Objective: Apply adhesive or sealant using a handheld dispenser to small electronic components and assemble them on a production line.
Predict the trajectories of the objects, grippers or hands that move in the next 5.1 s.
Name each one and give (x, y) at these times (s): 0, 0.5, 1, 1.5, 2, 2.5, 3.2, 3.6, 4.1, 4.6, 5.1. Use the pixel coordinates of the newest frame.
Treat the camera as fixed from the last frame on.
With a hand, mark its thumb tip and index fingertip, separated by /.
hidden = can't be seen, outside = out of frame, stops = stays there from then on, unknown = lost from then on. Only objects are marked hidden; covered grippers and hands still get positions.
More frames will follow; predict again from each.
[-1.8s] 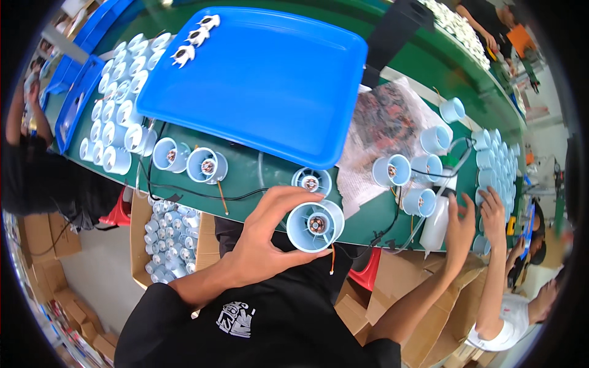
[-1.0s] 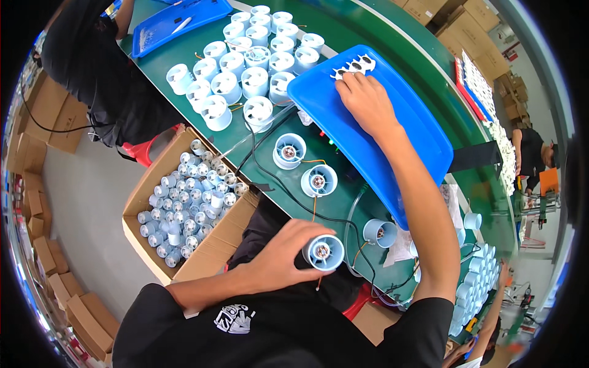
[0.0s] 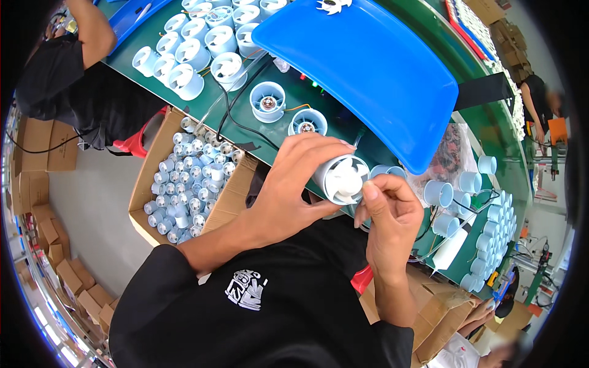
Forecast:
light blue fan housing: (341, 178) (338, 180) (312, 152) (147, 1) (158, 26) stops
light blue fan housing: (267, 101) (267, 101) (267, 101) (267, 101) (267, 101) (267, 101) (289, 145) (308, 151) (314, 156) (301, 182) (318, 206)
white fan blade: (345, 179) (341, 179) (310, 153) outside (155, 21) stops
white fan blade: (329, 6) (329, 6) (329, 6) (329, 6) (329, 6) (330, 17) (305, 153) (311, 206) (321, 202) (451, 171) (471, 75)
left hand: (338, 200)/(347, 152) (330, 197)/(342, 150) (316, 181)/(304, 121) outside (199, 31)/(191, 17) (274, 123)/(260, 83) (304, 167)/(300, 111) (320, 165)/(309, 117) (330, 174)/(319, 122) (313, 210)/(304, 151) (324, 227)/(324, 188)
right hand: (371, 188)/(370, 184) (346, 199)/(338, 187) (389, 212)/(392, 227) (403, 216)/(384, 237) (348, 25)/(346, 19) (354, 44)/(345, 32) (340, 160)/(345, 152) (348, 208)/(333, 220) (353, 202)/(340, 215) (463, 185)/(464, 182) (502, 180)/(502, 181)

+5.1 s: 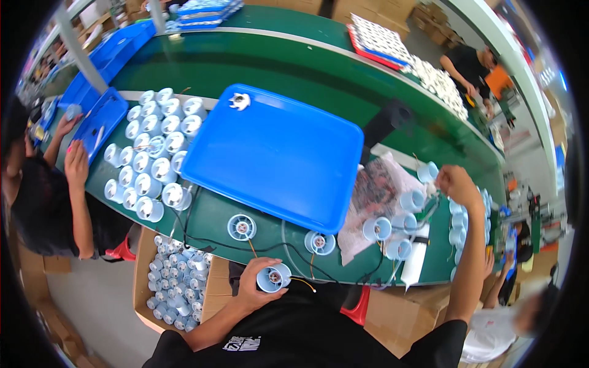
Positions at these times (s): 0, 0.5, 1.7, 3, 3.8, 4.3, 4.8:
light blue fan housing: (273, 277) (258, 273) (265, 267) (249, 248) (213, 235) (95, 104) (101, 135)
white fan blade: (372, 112) (379, 72) hidden hidden hidden hidden hidden
white fan blade: (239, 101) (239, 101) (239, 101) (260, 244) (224, 225) (106, 87) (102, 123)
left hand: (286, 290)/(273, 263) (279, 282)/(252, 264) (284, 275)/(260, 252) (265, 258)/(239, 230) (239, 250)/(213, 237) (109, 97)/(87, 98) (108, 128)/(95, 125)
right hand: (443, 182)/(443, 182) (385, 72)/(385, 73) unknown

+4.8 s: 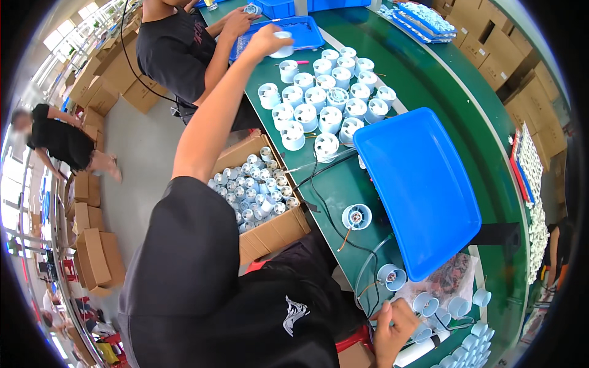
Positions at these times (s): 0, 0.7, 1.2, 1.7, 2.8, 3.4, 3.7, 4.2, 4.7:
blue plastic tray: (419, 189) (419, 189) (417, 183) (471, 119) (456, 100) (470, 100) (481, 100) stops
left hand: (293, 44)/(279, 32) (275, 64)/(276, 58) (379, 252)/(385, 243) (447, 118)/(448, 108) (440, 86)/(447, 70) (474, 159)/(468, 151) (333, 280)/(327, 287) (308, 272)/(305, 273) (301, 270)/(293, 271)
right hand: (385, 303)/(376, 316) (403, 295)/(398, 298) (433, 247)/(425, 249) (443, 236)/(437, 228) (449, 351)/(441, 352) (518, 285)/(509, 287) (531, 211)/(527, 209) (526, 184)/(521, 183) (526, 182)/(525, 182)

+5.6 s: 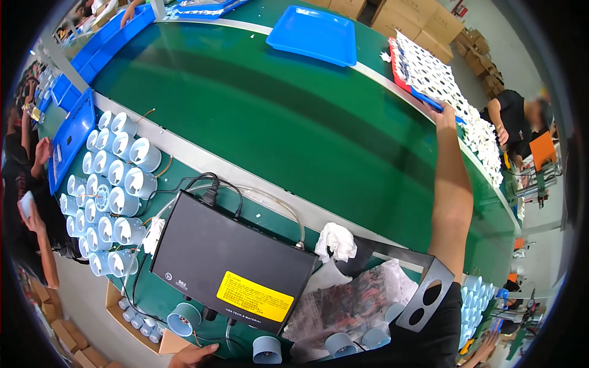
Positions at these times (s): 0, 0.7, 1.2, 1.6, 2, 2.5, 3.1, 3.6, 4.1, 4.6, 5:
blue tray of white fan blades: (428, 74) (456, 69) (525, 146) (517, 265) (461, 359) outside (207, 321) (253, 221) (245, 227) (232, 238) (232, 238)
left hand: (216, 345)/(220, 344) (212, 339)/(216, 346) (225, 359)/(234, 354) outside (373, 335)/(396, 321) outside (105, 262)/(135, 267) (159, 158)/(175, 163) (146, 174)/(168, 177) (95, 257)/(101, 238) (188, 333)/(158, 306)
right hand: (439, 102)/(435, 98) (470, 109)/(466, 102) (533, 219)/(533, 204) (497, 340)/(509, 314) outside outside (313, 367)/(310, 336) (334, 263)/(333, 243) (329, 252)/(324, 237) outside/(336, 366) outside

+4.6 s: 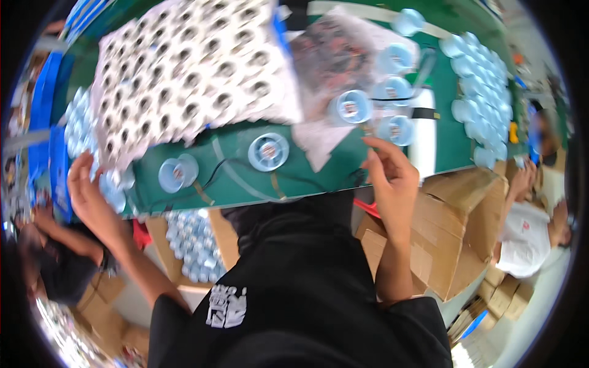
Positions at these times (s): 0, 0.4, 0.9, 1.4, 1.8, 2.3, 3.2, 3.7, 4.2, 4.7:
light blue fan housing: (178, 173) (178, 173) (170, 179) (177, 188) (193, 179) (203, 175) (52, 163) (74, 162) hidden hidden
white fan blade: hidden (181, 115) (181, 115) (188, 127) (196, 178) (192, 180) (50, 159) hidden hidden hidden
left hand: (86, 168)/(89, 154) (193, 193)/(154, 180) (189, 180)/(153, 169) (197, 192)/(154, 173) (210, 191)/(168, 164) (217, 191)/(180, 158) (55, 154)/(48, 171) (68, 149)/(62, 153) (260, 186)/(242, 161) (287, 166)/(264, 136)
right hand: (366, 155)/(364, 140) (291, 158)/(281, 146) (205, 135)/(179, 129) (209, 133)/(183, 128) (213, 178)/(208, 168) (212, 178)/(190, 174) (250, 186)/(270, 207) (251, 181)/(259, 191) (212, 120)/(203, 115) (222, 119)/(210, 116)

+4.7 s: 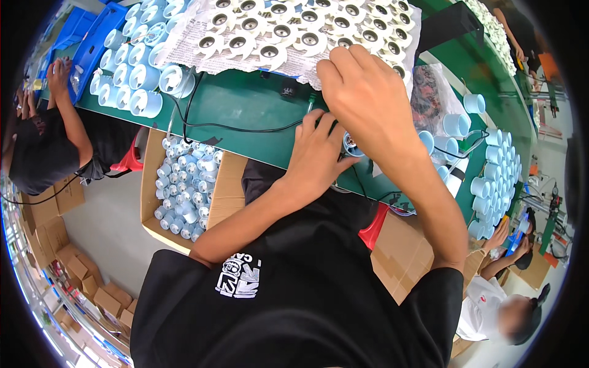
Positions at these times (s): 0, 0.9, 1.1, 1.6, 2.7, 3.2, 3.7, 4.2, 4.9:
light blue fan housing: (352, 144) (286, 139) (304, 143) (301, 144) (173, 141) hidden hidden hidden hidden
light blue fan housing: (425, 142) (425, 142) (425, 142) (425, 142) (425, 142) (425, 142) (425, 142) (388, 138) (315, 136)
white fan blade: hidden (351, 140) (335, 158) (315, 140) (177, 139) hidden hidden hidden hidden
white fan blade: (365, 83) (365, 83) (365, 83) (365, 83) (365, 83) (365, 83) (365, 83) (365, 83) (368, 104)
left hand: (350, 159)/(348, 124) (318, 157)/(295, 109) (321, 163)/(317, 109) (323, 160)/(317, 116) (185, 135)/(172, 138) (189, 145)/(181, 140) (318, 174)/(325, 154) (405, 163)/(415, 133) (323, 155)/(313, 112)
right hand: (344, 91)/(340, 82) (362, 163)/(362, 160) (359, 159)/(365, 157) (346, 145)/(344, 135) (326, 180)/(329, 207) (322, 200)/(312, 214) (434, 201)/(411, 207) (412, 115)/(414, 112) (376, 125)/(382, 111)

